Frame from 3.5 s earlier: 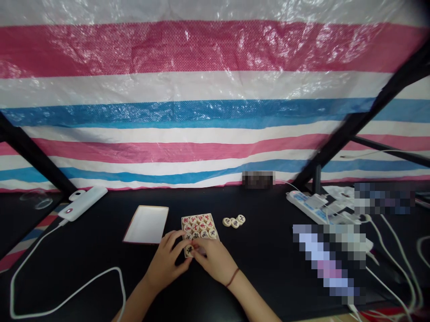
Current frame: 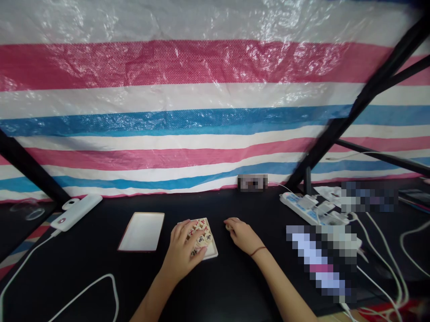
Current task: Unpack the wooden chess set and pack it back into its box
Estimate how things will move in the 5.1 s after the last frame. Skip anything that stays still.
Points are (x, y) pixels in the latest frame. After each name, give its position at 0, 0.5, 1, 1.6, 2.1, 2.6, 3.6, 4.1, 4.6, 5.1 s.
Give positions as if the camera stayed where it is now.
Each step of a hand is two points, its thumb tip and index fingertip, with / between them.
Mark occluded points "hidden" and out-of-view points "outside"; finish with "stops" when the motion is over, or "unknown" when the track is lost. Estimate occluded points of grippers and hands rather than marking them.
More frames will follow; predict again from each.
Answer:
pair of stacked wooden chess pieces: (228, 227) (204, 240) (207, 241) (204, 251) (201, 248) stops
pair of stacked wooden chess pieces: (236, 222) (236, 222) (236, 222) (236, 222) (236, 222) (227, 226) (216, 221) (219, 235) (209, 246) (208, 241)
left hand: (202, 246)/(203, 232) (198, 245)/(202, 235) (202, 253)/(205, 251) (201, 260)/(203, 238) (201, 258)/(205, 242) (204, 253)/(206, 231) (212, 247)/(213, 250) (205, 251)/(209, 241) (196, 255)/(199, 229) (155, 236)/(154, 240)
right hand: (233, 229)/(223, 223) (200, 243)/(199, 236) (212, 235)/(210, 231) (209, 256)/(201, 246) (220, 231)/(216, 224) (225, 226)/(222, 219) (214, 221)/(213, 218) (214, 236)/(214, 231) (212, 252)/(209, 249) (216, 241)/(216, 232)

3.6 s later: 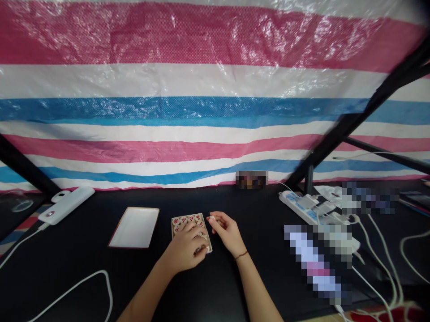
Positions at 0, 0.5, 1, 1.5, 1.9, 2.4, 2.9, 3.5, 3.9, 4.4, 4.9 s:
chess box lid: (134, 228) (134, 228) (134, 228) (129, 227) (183, 211) (188, 222) (189, 233) (185, 220) stops
box tray of chess pieces: (191, 233) (191, 233) (188, 236) (175, 245) stops
pair of stacked wooden chess pieces: (212, 220) (215, 234) (204, 245) (203, 240) hidden hidden hidden hidden hidden hidden hidden
left hand: (206, 246)/(207, 249) (199, 250)/(204, 239) (190, 253)/(194, 227) (147, 233)/(147, 237) (166, 221)/(167, 218) (168, 220)/(172, 215) (171, 241)/(171, 230) (164, 218)/(163, 211) (161, 215)/(160, 225) stops
right hand: (210, 219)/(209, 216) (209, 235)/(210, 229) (206, 251)/(203, 248) (211, 240)/(211, 230) (202, 224)/(204, 208) (206, 221)/(203, 214) (206, 240)/(203, 231) (204, 217)/(204, 216) (206, 209)/(207, 216) (207, 212)/(209, 221) (207, 212)/(209, 221)

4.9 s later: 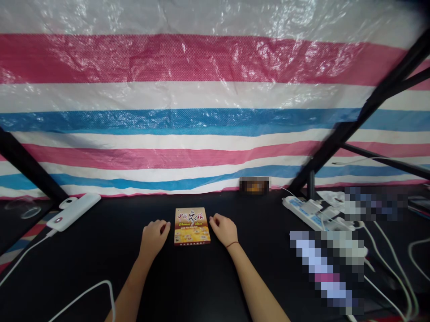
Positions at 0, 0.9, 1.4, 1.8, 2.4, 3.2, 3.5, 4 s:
chess box lid: (191, 226) (191, 226) (192, 226) (183, 219) (157, 228) (153, 230) (154, 231) (144, 233)
box tray of chess pieces: (189, 244) (189, 244) (189, 244) (189, 244) (189, 244) (190, 230) (191, 228) (191, 235)
left hand: (168, 223)/(166, 232) (167, 224)/(166, 233) (188, 232)/(190, 221) (175, 224)/(178, 221) (144, 216)/(144, 211) (173, 226)/(175, 220) (171, 229)/(174, 222) (162, 226)/(165, 221)
right hand: (212, 218)/(215, 227) (211, 218)/(214, 227) (205, 218)/(203, 220) (191, 209)/(191, 204) (159, 214)/(155, 217) (207, 220)/(202, 220) (205, 221)/(202, 221) (206, 229)/(203, 230)

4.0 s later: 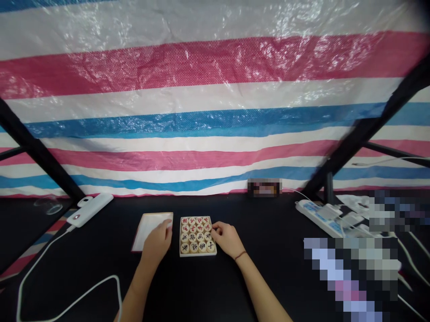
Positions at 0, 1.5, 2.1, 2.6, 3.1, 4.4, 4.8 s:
left hand: (169, 226)/(172, 221) (178, 218)/(183, 217) (181, 219)/(182, 221) (184, 221)/(184, 225) (184, 222)/(186, 223) (188, 218)/(192, 214) (195, 219)/(198, 215)
right hand: (213, 231)/(210, 232) (225, 211)/(224, 202) (213, 219)/(212, 227) (213, 223)/(210, 229) (213, 224)/(210, 229) (203, 224)/(202, 212) (200, 225)/(195, 215)

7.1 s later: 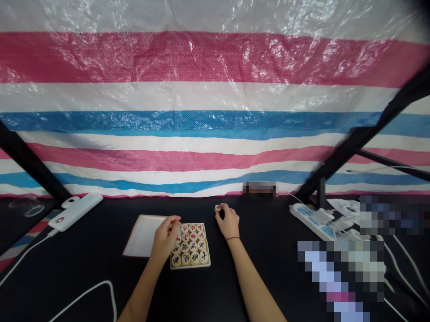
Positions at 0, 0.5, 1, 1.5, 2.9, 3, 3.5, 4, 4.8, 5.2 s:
round wooden chess piece, red character: hidden hidden (192, 225) (227, 208) hidden hidden (224, 212) stops
round wooden chess piece, red character: hidden hidden hidden (183, 220) (224, 209) stops
round wooden chess piece, red character: hidden hidden hidden hidden hidden hidden hidden (198, 226) (232, 209) (230, 212)
left hand: (178, 221)/(180, 219) (185, 227)/(184, 230) (191, 226)/(191, 224) (185, 224)/(183, 214) (186, 228)/(191, 224) (186, 228)/(191, 225) (189, 226)/(189, 232) (194, 226)/(194, 227) (194, 227)/(197, 222) (196, 229)/(197, 219)
right hand: (218, 211)/(218, 207) (205, 224)/(204, 223) (194, 234)/(192, 222) (227, 210)/(227, 207) (225, 212)/(224, 210) (225, 212)/(224, 209) (213, 219)/(210, 220) (207, 224)/(203, 220) (231, 210)/(229, 206) (226, 213)/(225, 209)

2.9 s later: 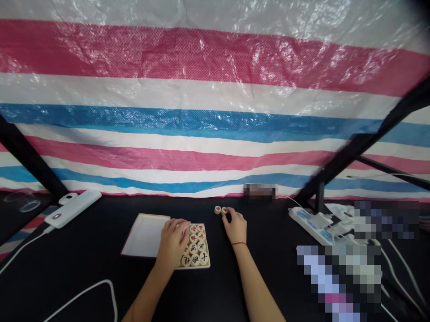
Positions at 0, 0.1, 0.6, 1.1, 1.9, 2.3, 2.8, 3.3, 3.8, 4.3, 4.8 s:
round wooden chess piece, red character: hidden hidden hidden (198, 226) (232, 210) (231, 213) hidden hidden hidden (231, 214) (231, 214)
round wooden chess piece, red character: hidden hidden hidden hidden hidden (196, 226) (227, 211) (230, 211) stops
left hand: (186, 228)/(191, 225) (187, 228)/(192, 226) (189, 226)/(189, 233) (195, 227)/(194, 227) (195, 227)/(197, 223) (197, 230)/(198, 219) (198, 232)/(199, 219) (193, 230)/(197, 220) (192, 227)/(194, 228) (201, 228)/(199, 231) (198, 221)/(200, 214)
right hand: (225, 213)/(225, 211) (225, 214)/(225, 210) (213, 220)/(210, 221) (207, 225)/(204, 221) (232, 212)/(230, 208) (227, 215)/(226, 211) (226, 216)/(225, 210) (231, 216)/(230, 211) (227, 216)/(224, 214) (210, 222)/(205, 227) (206, 230)/(204, 216)

